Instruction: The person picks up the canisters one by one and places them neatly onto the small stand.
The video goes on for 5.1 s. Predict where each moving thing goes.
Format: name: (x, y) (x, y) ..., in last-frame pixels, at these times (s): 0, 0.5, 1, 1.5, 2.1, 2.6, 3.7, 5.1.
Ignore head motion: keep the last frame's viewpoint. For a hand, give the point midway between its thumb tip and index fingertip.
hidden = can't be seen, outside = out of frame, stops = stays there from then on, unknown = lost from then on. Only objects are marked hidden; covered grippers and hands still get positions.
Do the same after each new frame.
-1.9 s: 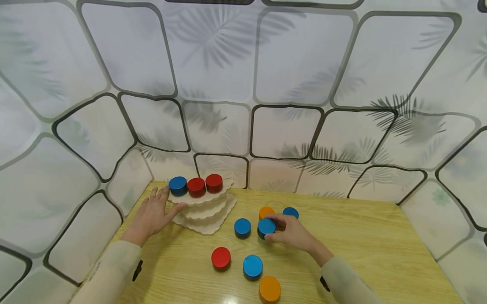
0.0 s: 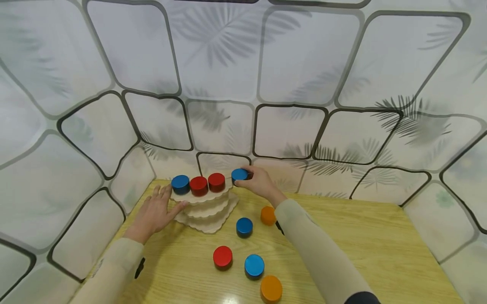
blue round canister: (240, 177) (237, 175) (232, 175) (230, 174) stops
right hand: (238, 175) (235, 174) (232, 172) (230, 171) (228, 172) (228, 172) (255, 186) (264, 206)

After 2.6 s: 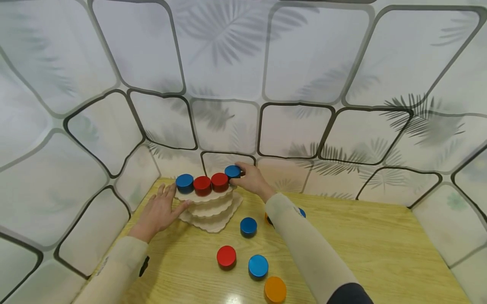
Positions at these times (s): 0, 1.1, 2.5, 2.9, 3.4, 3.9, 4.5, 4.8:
orange round canister: (267, 218) (267, 218) (273, 217) (273, 218) (272, 219) (271, 219) (261, 212) (252, 211)
right hand: (233, 171) (259, 186) (269, 206) (268, 211) (267, 214) (268, 216) (257, 209) (249, 207)

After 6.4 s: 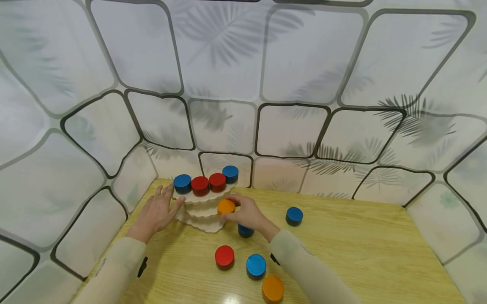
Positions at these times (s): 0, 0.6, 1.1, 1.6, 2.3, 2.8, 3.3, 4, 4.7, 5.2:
orange round canister: (226, 208) (224, 207) (219, 207) (214, 208) (202, 208) (197, 207) stops
right hand: (222, 207) (220, 206) (218, 208) (218, 208) (208, 209) (204, 208) (203, 207) (214, 211) (234, 211) (239, 215)

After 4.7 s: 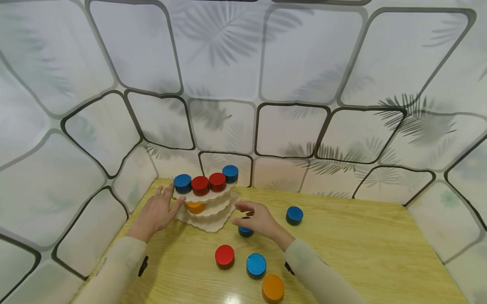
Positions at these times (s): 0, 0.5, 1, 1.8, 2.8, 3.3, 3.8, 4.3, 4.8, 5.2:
blue round canister: (246, 227) (246, 227) (247, 226) (246, 226) (239, 218) (229, 214) (222, 212) (220, 209) stops
right hand: (234, 211) (239, 215) (242, 221) (244, 224) (236, 217) (228, 213) (220, 210) (217, 208) stops

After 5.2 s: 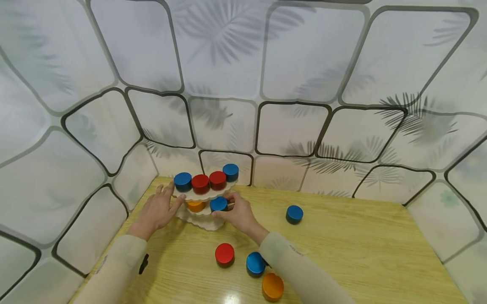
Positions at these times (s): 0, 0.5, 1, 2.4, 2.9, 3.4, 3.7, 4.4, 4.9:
right hand: (218, 205) (218, 203) (218, 201) (216, 203) (237, 198) (254, 198) (266, 199) (290, 202) (293, 206)

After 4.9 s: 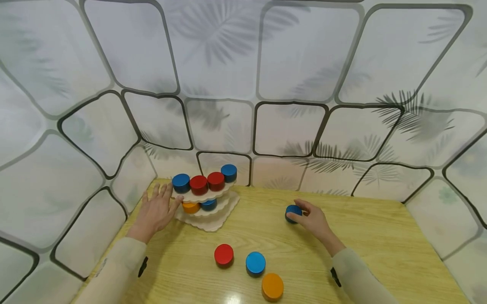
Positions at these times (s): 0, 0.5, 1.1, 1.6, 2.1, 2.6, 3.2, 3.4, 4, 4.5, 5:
blue round canister: (294, 214) (293, 214) (293, 214) (279, 209) (261, 203) (243, 201) (236, 200) (234, 200) (232, 198) (229, 197) (227, 196)
right hand: (291, 206) (293, 210) (292, 211) (278, 205) (261, 200) (243, 199) (235, 199) (234, 198) (231, 196) (228, 195) (225, 195)

